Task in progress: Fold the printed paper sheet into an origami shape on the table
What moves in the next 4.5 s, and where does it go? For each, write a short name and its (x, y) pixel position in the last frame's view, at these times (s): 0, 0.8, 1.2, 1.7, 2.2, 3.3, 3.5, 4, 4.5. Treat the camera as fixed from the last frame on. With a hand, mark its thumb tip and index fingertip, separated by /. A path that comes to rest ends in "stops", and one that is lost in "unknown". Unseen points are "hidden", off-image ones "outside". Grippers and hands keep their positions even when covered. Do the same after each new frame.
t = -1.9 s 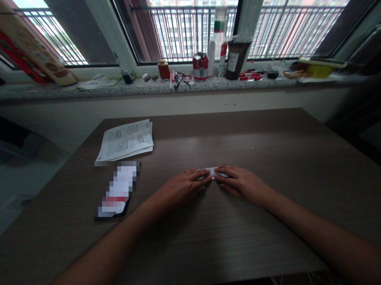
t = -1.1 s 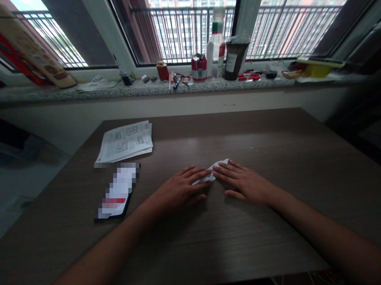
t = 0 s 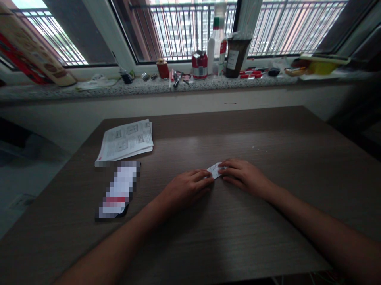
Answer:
left hand: (208, 189)/(215, 182) (206, 186)/(216, 181) (206, 188)/(215, 181) (212, 198)/(215, 178) (213, 200)/(216, 184) (204, 203)/(213, 192) (205, 203)/(214, 186) (207, 193)/(211, 179) (207, 188)/(212, 179)
right hand: (225, 179)/(218, 174) (224, 179)/(216, 174) (227, 191)/(216, 174) (227, 189)/(218, 167) (226, 192)/(214, 176) (227, 192)/(214, 177) (226, 192)/(214, 176) (223, 192)/(215, 181) (222, 187)/(213, 178)

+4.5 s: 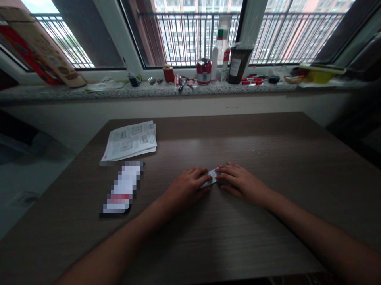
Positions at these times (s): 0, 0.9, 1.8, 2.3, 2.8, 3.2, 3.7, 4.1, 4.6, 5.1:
left hand: (209, 188)/(213, 180) (208, 186)/(214, 181) (208, 183)/(210, 183) (208, 183)/(207, 183) (202, 184)/(201, 183) (200, 184)/(201, 182) (198, 183)/(198, 184) (198, 182)/(199, 182) (204, 181)/(205, 178) (205, 180)/(206, 179)
right hand: (223, 188)/(214, 179) (221, 185)/(216, 181) (221, 182)/(217, 182) (222, 178)/(220, 178) (225, 178)/(222, 178) (224, 178)/(223, 179) (225, 179)/(224, 180) (224, 178)/(224, 179) (224, 178)/(223, 178) (221, 180)/(219, 178)

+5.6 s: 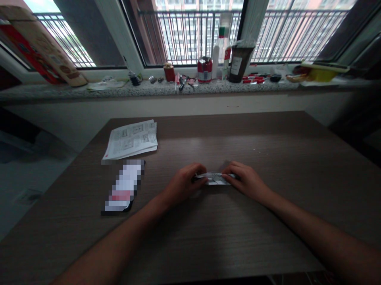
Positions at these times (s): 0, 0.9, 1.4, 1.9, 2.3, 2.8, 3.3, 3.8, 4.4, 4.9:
left hand: (206, 180)/(206, 176) (205, 176)/(206, 175) (204, 179)/(205, 178) (209, 181)/(210, 183) (210, 183)/(211, 182) (208, 180)/(209, 181) (210, 181)/(210, 182) (210, 183)/(210, 182) (214, 184)/(212, 185) (209, 184)/(208, 184)
right hand: (224, 176)/(223, 178) (226, 175)/(225, 177) (224, 176)/(224, 179) (221, 182)/(220, 182) stops

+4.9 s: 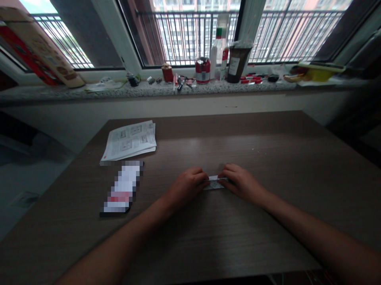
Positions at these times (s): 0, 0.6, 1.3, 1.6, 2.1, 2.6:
left hand: (208, 184)/(207, 185) (206, 184)/(206, 185) (204, 184)/(204, 185) (202, 182)/(204, 183) (200, 181)/(200, 182) (208, 182)/(207, 183)

